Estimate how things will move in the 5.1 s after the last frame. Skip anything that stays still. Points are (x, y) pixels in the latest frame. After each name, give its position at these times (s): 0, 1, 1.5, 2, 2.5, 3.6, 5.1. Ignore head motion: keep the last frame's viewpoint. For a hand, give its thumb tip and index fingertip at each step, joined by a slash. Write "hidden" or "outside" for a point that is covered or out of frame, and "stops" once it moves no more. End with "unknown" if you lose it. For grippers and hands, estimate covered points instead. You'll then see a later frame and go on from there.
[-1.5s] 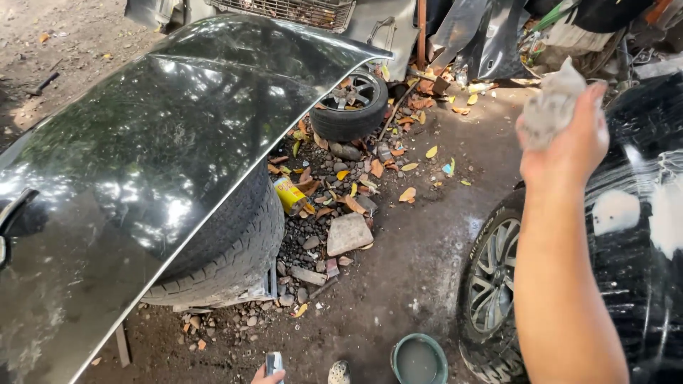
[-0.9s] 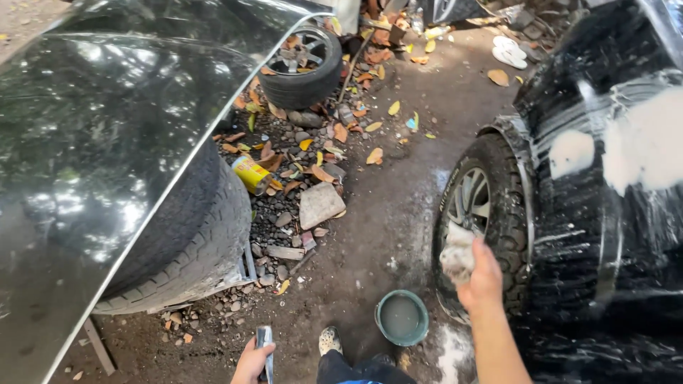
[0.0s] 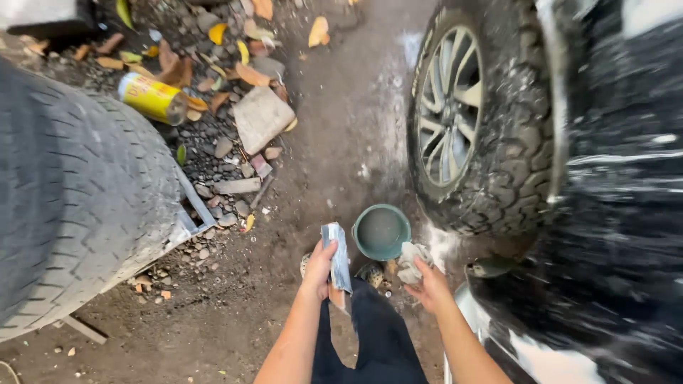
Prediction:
gray-white rag: (412, 262) (378, 236) (444, 207) outside outside outside outside
wooden sanding block with sandpaper: (337, 265) (354, 213) (397, 204) (507, 158) outside outside outside
left hand: (335, 242)/(338, 234) (350, 200)/(349, 195) (398, 185)/(394, 176) outside/(676, 10) outside outside outside
right hand: (418, 260)/(414, 259) (376, 228)/(376, 229) (465, 202)/(440, 176) outside outside outside outside

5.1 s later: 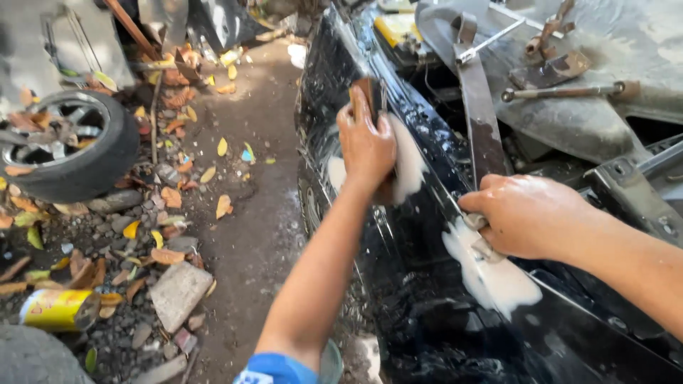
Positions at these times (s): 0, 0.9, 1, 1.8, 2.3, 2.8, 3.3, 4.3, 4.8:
gray-white rag: (482, 237) (480, 236) (478, 237) (464, 232) (466, 237) (469, 235) (470, 237) (473, 250) (470, 242)
wooden sanding block with sandpaper: (376, 137) (395, 160) (412, 180) (399, 169) (376, 138) (356, 132) (374, 156) (412, 185) (369, 145)
left hand: (389, 126)/(355, 91) (406, 149)/(375, 114) (422, 193)/(390, 153) (410, 177)/(379, 136) (388, 132)/(355, 96) (361, 107)/(327, 90) (380, 134)/(344, 111) (423, 190)/(389, 147) (379, 128)/(345, 99)
right hand: (491, 232)/(469, 212) (491, 227)/(462, 212) (495, 227)/(468, 215) (482, 224)/(461, 215) (481, 230)/(456, 218) (484, 231)/(464, 220) (484, 232)/(460, 216) (486, 236)/(465, 222) (486, 239)/(463, 225)

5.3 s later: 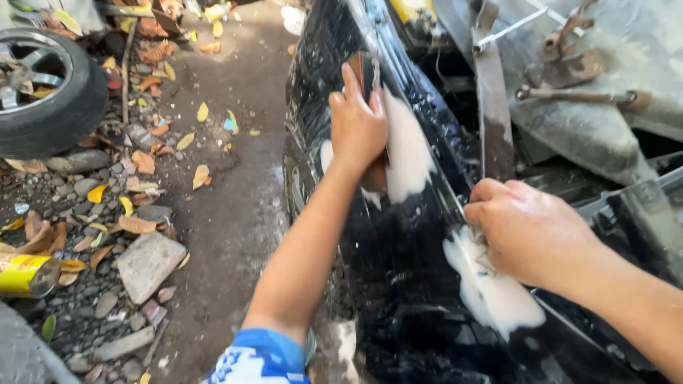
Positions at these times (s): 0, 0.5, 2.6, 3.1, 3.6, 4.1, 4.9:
gray-white rag: (482, 249) (485, 261) hidden hidden hidden (456, 129) (479, 188)
wooden sanding block with sandpaper: (370, 122) (386, 158) hidden hidden hidden (385, 196) (392, 180)
left hand: (381, 99)/(342, 70) (400, 135)/(364, 99) unknown

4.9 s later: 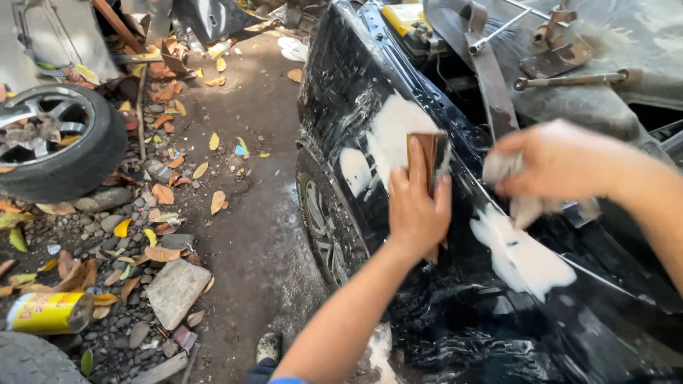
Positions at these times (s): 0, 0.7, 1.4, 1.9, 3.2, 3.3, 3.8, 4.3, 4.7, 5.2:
gray-white rag: (516, 183) (505, 189) (505, 190) (509, 189) (508, 185) (509, 185) (507, 186) (505, 191) (509, 192) (526, 185)
wooden sanding block with sandpaper: (430, 187) (433, 178) (400, 145) (445, 184) (405, 179) (396, 166) (436, 207) (415, 158) (408, 157) (391, 125)
left hand: (445, 182)/(410, 141) (443, 178)/(411, 137) (408, 120)/(373, 95) (447, 173)/(414, 133) (412, 153)/(372, 133) (397, 137)/(357, 128) (440, 182)/(394, 152) (425, 146)/(392, 109) (421, 149)/(389, 109) (398, 110)/(368, 82)
right hand: (497, 188)/(492, 163) (486, 192)/(478, 185) (490, 192)/(481, 186) (491, 190)/(483, 188) (493, 188)/(481, 180) (492, 189)/(481, 179) (491, 188)/(483, 179) (488, 194)/(478, 183) (491, 196)/(482, 186) (515, 186)/(498, 178)

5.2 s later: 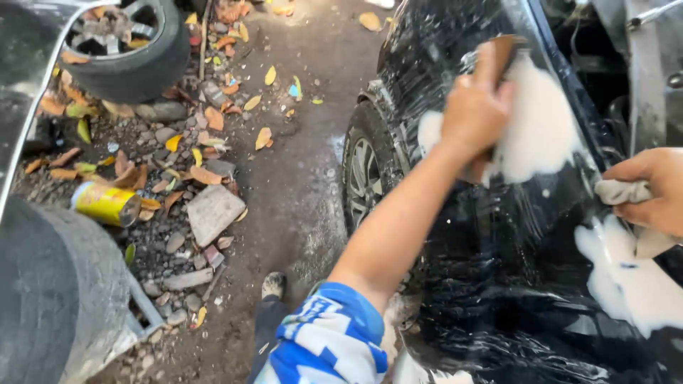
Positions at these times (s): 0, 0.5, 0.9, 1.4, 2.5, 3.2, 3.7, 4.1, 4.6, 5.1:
gray-white rag: (635, 207) (516, 51) outside (469, 54) (458, 81) hidden hidden hidden (466, 42) outside
wooden sanding block with sandpaper: (495, 101) (322, 127) (296, 94) (290, 15) outside (430, 4) (442, 21) (419, 41) (424, 37) outside
left hand: (512, 85)/(483, 42) (319, 109)/(323, 112) (294, 75)/(301, 83) outside/(302, 1) outside outside/(455, 20) (454, 9)/(455, 41) (430, 14)/(449, 42) (452, 34)/(439, 56) outside
right hand: (620, 205)/(599, 190) (509, 64)/(514, 39) outside (447, 75)/(453, 37) (468, 75)/(468, 85) (427, 18)/(447, 43) (429, 14)/(446, 17) (411, 47)/(423, 61) (419, 16)/(435, 43) outside/(422, 17)

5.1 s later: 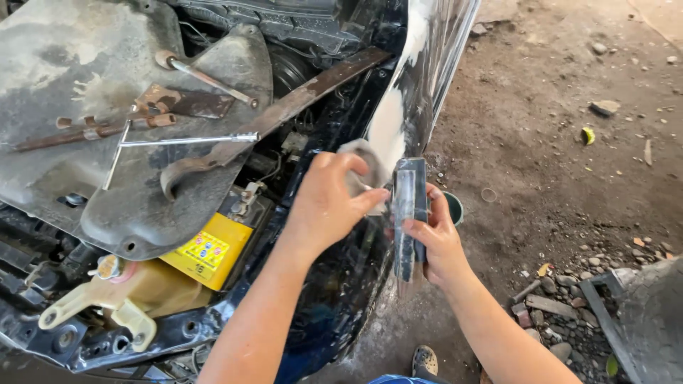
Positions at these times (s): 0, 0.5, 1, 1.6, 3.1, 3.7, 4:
gray-white rag: (363, 171) (372, 194) (374, 162) (363, 131) (343, 161) stops
wooden sanding block with sandpaper: (410, 218) (391, 229) (397, 169) (376, 221) (393, 172) (373, 219) (379, 198)
left hand: (387, 198)/(366, 176) (385, 246)/(378, 195) (382, 172)/(376, 158) (376, 144)/(365, 131) (358, 167)/(347, 154) stops
right hand: (403, 221)/(415, 184) (384, 219)/(412, 185) (389, 159)/(409, 137) (372, 216)/(398, 187) (393, 155)/(411, 130) (365, 215)/(394, 178) (374, 192)/(399, 157)

